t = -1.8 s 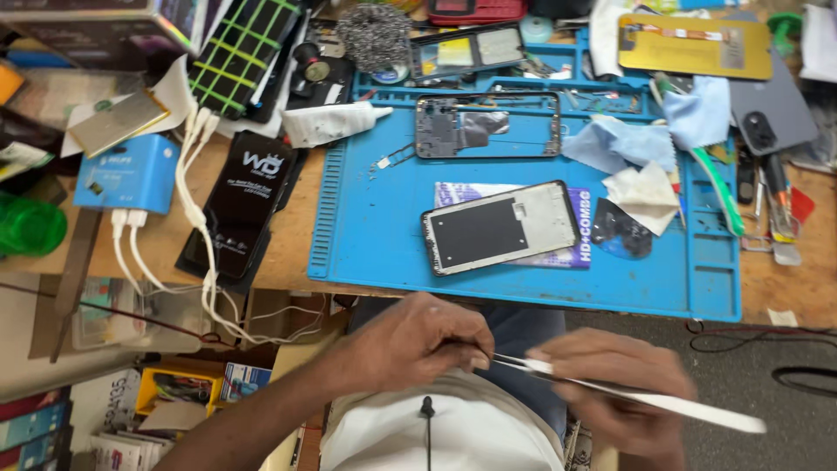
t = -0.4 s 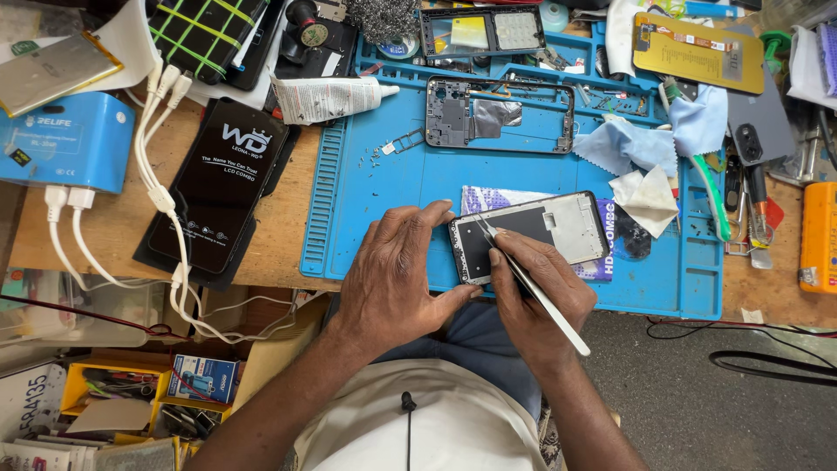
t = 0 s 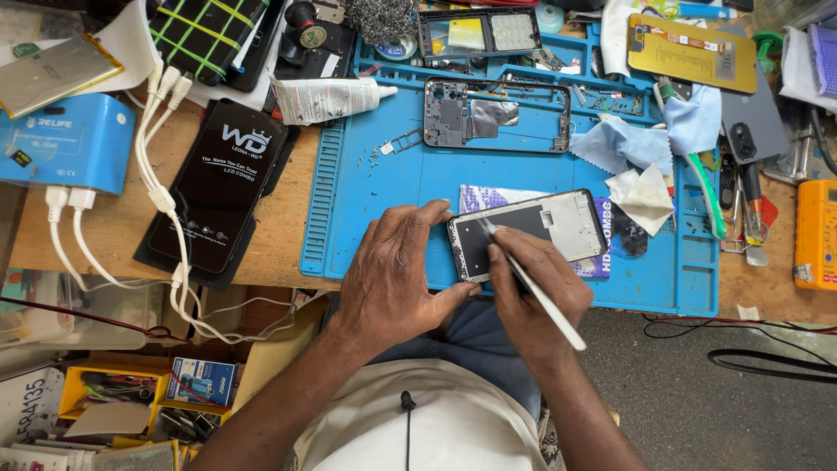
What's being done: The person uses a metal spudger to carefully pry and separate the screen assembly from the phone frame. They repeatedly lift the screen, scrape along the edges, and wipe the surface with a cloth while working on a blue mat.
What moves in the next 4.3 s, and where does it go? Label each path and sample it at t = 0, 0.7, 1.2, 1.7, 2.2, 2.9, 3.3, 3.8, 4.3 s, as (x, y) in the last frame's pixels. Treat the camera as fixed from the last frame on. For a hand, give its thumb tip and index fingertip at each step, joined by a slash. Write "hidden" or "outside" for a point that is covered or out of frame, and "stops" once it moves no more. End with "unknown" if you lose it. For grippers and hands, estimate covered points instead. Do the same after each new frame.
metal tweezers: (531, 283) (566, 267) (555, 227) (559, 218) (585, 239) (564, 264) (558, 267) (563, 267) (554, 273)
silver and black phone screen frame: (526, 235) (519, 243) (512, 243) (507, 243) (506, 239) (514, 226) stops
left hand: (469, 294)/(442, 204) (465, 299)/(439, 214) (458, 297)/(433, 212) (452, 295)/(426, 210) (454, 298)/(439, 205) (475, 293)/(465, 202) stops
right hand: (495, 248)/(502, 232) (514, 235)/(515, 219) (501, 220)/(505, 203) (515, 210)/(517, 194) (535, 216)/(540, 201) (528, 228)/(534, 209) (523, 230)/(529, 211) (526, 230)/(533, 212) (518, 236)/(525, 216)

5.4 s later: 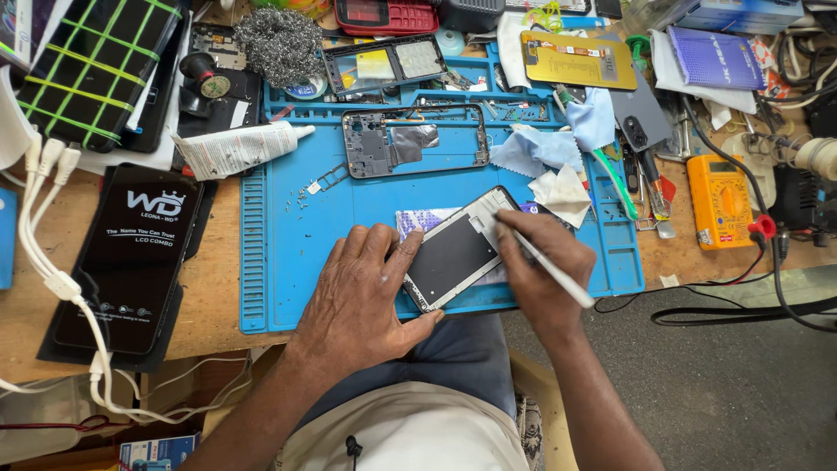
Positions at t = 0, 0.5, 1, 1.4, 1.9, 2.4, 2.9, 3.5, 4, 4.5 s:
metal tweezers: (540, 259) (539, 256) (527, 276) (655, 210) (637, 196) stops
silver and black phone screen frame: (462, 249) (461, 250) (465, 250) (467, 259) (477, 268) (467, 263) (460, 263) (462, 261) (459, 262) (454, 264)
crumpled white tissue: (561, 194) (561, 194) (561, 194) (561, 194) (606, 202) (494, 230) (517, 224) (517, 222) (464, 223) (518, 223)
flat purple and white HD+ Combo package: (425, 220) (425, 220) (425, 220) (425, 220) (477, 253) (475, 246) (471, 246) (471, 246) (463, 246) (462, 247)
left hand: (435, 321)/(412, 234) (437, 321)/(413, 234) (434, 320)/(411, 235) (414, 307)/(406, 225) (425, 311)/(414, 235) (435, 303)/(463, 281) (434, 303)/(457, 280) stops
right hand: (499, 231)/(501, 213) (504, 227)/(505, 211) (489, 246)/(492, 226) (627, 214)/(642, 236) (619, 206)/(621, 190) (503, 235)/(507, 225) (519, 235)/(524, 229) (520, 233)/(526, 228) (468, 233)/(467, 226) (521, 238)/(531, 231)

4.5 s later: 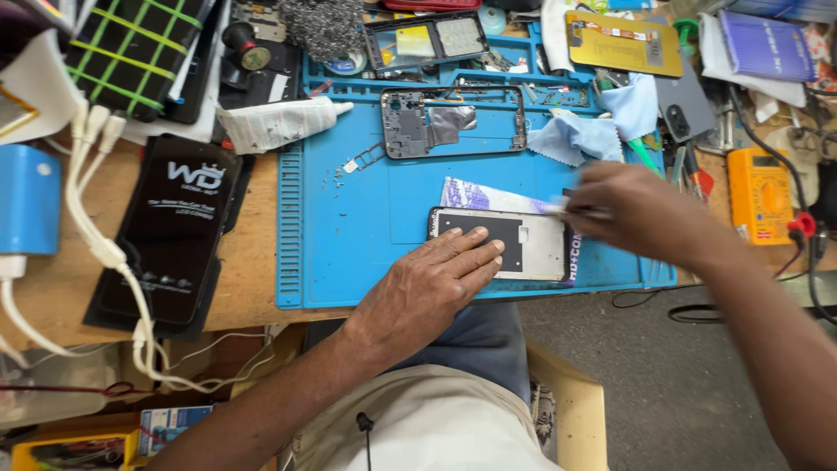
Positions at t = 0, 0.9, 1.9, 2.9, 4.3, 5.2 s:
metal tweezers: (677, 170) (677, 170) (677, 170) (687, 271) (599, 249) (592, 256)
silver and black phone screen frame: (498, 245) (514, 252) (534, 255) (517, 251) (506, 233) (504, 241)
crumpled white tissue: (558, 208) (575, 210) (630, 248) (593, 189) stops
flat purple and white HD+ Combo package: (507, 229) (520, 241) (550, 258) stops
left hand: (473, 284)/(495, 262) (481, 287)/(460, 204) (522, 307)/(543, 234) (510, 288)/(544, 219) (507, 266)/(530, 198) (509, 273)/(529, 203)
right hand: (562, 223)/(571, 216) (590, 218)/(594, 211) (658, 232)/(661, 211) (656, 263)/(665, 246) (562, 221)/(567, 197) (560, 228)/(563, 206)

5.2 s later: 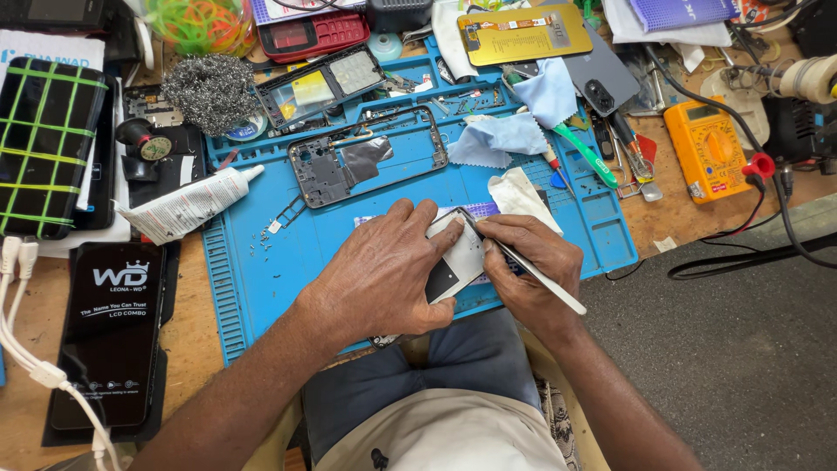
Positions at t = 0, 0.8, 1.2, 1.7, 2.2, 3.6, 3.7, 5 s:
metal tweezers: (526, 264) (481, 217) (459, 213) (463, 212) (470, 211) (558, 254) (560, 266) (520, 263)
left hand: (441, 305)/(449, 226) (430, 310)/(441, 231) (429, 311)/(431, 241) (431, 311)/(430, 244) (428, 307)/(427, 243) (425, 304)/(439, 221) stops
right hand: (486, 243)/(481, 222) (463, 217)/(462, 204) (450, 225)/(443, 207) (453, 229)/(446, 210) (452, 223)/(450, 205) (529, 239)/(530, 206) (518, 248)/(522, 217) (484, 242)/(481, 219)

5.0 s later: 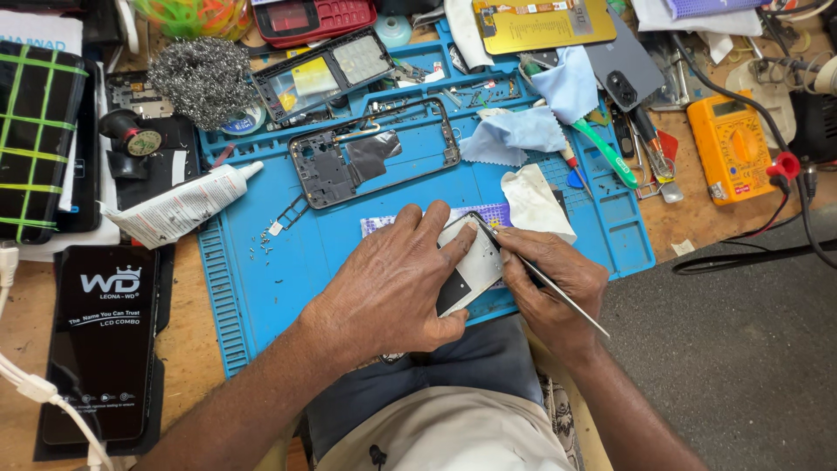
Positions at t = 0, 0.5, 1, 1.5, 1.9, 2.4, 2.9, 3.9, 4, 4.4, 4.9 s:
metal tweezers: (545, 280) (551, 275) (543, 273) (543, 281) (542, 279) (593, 246) (559, 173) (556, 202) (556, 203) (553, 208) (550, 224)
left hand: (453, 320)/(462, 229) (451, 320)/(460, 228) (452, 319)/(461, 228) (451, 320)/(459, 232) (452, 322)/(459, 232) (431, 322)/(454, 236) (421, 323)/(447, 244) (432, 323)/(444, 242) stops
right hand: (504, 253)/(502, 230) (507, 251)/(506, 229) (501, 251)/(501, 227) (503, 255)/(502, 231) (502, 253)/(501, 231) (542, 231)/(542, 211) (506, 196)/(516, 182) (505, 207)/(534, 193) (503, 208)/(532, 196) (498, 214)/(528, 201) (496, 221)/(526, 208)

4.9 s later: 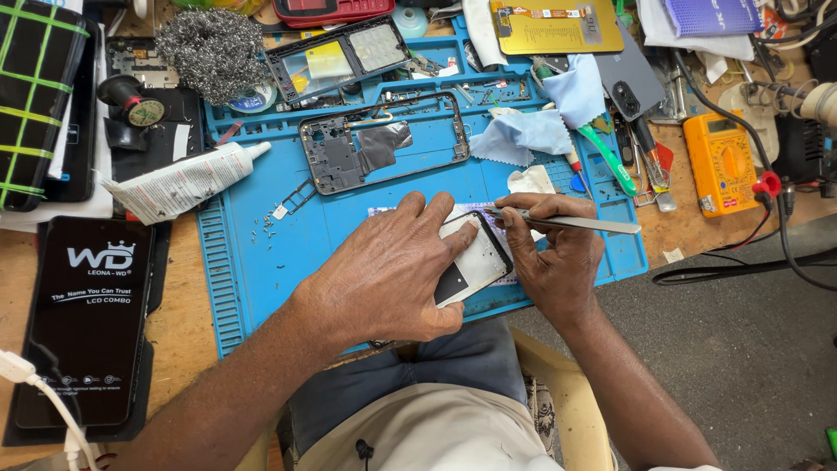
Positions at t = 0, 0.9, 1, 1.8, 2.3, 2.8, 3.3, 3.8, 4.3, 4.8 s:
metal tweezers: (562, 220) (560, 221) (567, 226) (562, 222) (577, 240) (566, 293) (560, 293) (563, 309) (549, 324) (545, 313)
silver and black phone screen frame: (447, 272) (449, 276) (448, 276) (448, 279) (451, 285) (448, 284) (440, 281) (440, 280) (440, 285) (440, 287)
left hand: (442, 309)/(457, 231) (445, 319)/(458, 239) (445, 318)/(458, 238) (446, 321)/(457, 244) (450, 322)/(460, 247) (451, 321)/(459, 243) (443, 318)/(450, 237) (442, 319)/(450, 236) (446, 321)/(444, 247) (448, 326)/(444, 253)
right hand: (508, 215)/(540, 203) (512, 217)/(542, 209) (513, 217)/(544, 208) (512, 218)/(540, 210) (525, 232)/(557, 227) (515, 263)/(530, 256) (511, 260)/(515, 243) (518, 271)/(525, 257) (506, 280)/(514, 265) (506, 275)/(513, 262)

